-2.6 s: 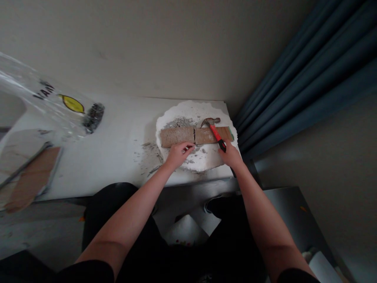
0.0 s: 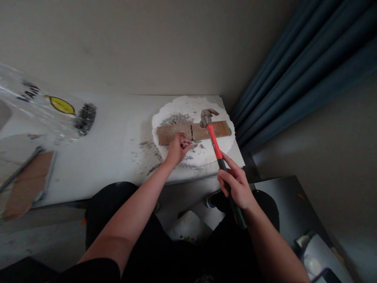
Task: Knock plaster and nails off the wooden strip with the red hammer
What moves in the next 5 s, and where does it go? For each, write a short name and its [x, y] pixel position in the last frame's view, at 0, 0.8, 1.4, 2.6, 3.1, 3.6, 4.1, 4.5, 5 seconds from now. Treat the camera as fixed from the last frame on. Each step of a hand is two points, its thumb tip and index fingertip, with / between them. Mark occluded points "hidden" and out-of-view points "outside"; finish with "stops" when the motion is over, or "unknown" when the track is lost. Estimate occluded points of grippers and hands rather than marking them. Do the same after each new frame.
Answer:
red and black claw hammer: [220, 160] [218, 161] [215, 163] [218, 131] [214, 135] [214, 135] [214, 135] [215, 135] [201, 149]
left hand: [192, 145]/[187, 138] [189, 144]/[190, 143] [189, 144]/[191, 144] [181, 142]/[183, 137] [174, 133]/[174, 133] [176, 136]/[177, 135] [177, 137]/[178, 137] [177, 139]/[179, 138] [178, 140]/[176, 131]
right hand: [219, 170]/[217, 151] [217, 170]/[214, 154] [214, 171]/[212, 156] [215, 137]/[217, 126] [213, 143]/[216, 133] [213, 144]/[216, 134] [213, 144]/[217, 133] [213, 144]/[216, 133] [200, 160]/[201, 143]

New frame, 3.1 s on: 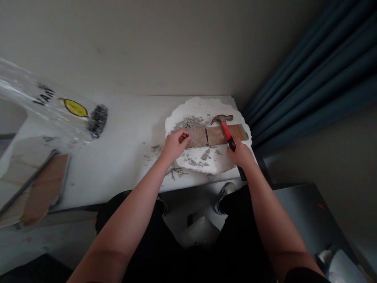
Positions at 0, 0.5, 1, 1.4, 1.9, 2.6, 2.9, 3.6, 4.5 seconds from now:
red and black claw hammer: [230, 139] [230, 139] [230, 139] [230, 140] [223, 158] [221, 168] [221, 168] [220, 168] [219, 176]
left hand: [190, 138]/[189, 137] [191, 140]/[193, 140] [192, 142]/[193, 141] [192, 143]/[194, 142] [193, 145]/[191, 135] stops
right hand: [229, 149]/[231, 137] [229, 150]/[232, 138] [229, 149]/[232, 137] [229, 149]/[232, 137] [224, 171]/[221, 151] [221, 181]/[217, 158] [220, 183]/[216, 159] [220, 183]/[216, 160] [218, 187]/[213, 166]

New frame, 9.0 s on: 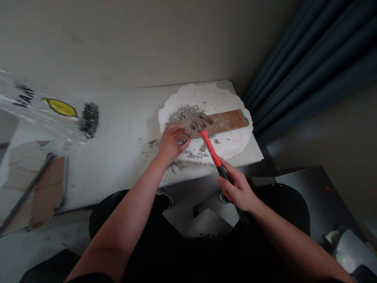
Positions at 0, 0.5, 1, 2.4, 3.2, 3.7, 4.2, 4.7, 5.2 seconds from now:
red and black claw hammer: hidden [217, 162] [217, 157] [213, 161] [216, 161] [212, 164] [226, 152] [239, 141] [236, 142]
left hand: [189, 141]/[188, 135] [187, 141]/[189, 136] [186, 141]/[187, 136] [189, 138]/[188, 137] [189, 139]/[188, 138] [187, 142]/[184, 127] [178, 137]/[181, 124] [155, 147]/[155, 146] [168, 157]/[168, 156]

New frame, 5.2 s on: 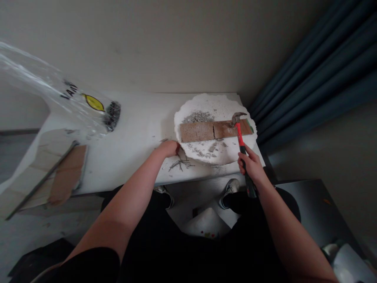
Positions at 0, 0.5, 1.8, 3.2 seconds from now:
red and black claw hammer: [242, 146] [242, 147] [241, 147] [227, 159]
left hand: [178, 155]/[177, 154] [175, 152]/[176, 151] [201, 135]/[202, 136] [203, 139]/[201, 128]
right hand: [237, 153]/[239, 142] [237, 153]/[239, 142] [237, 153]/[239, 142] [223, 168]/[220, 151]

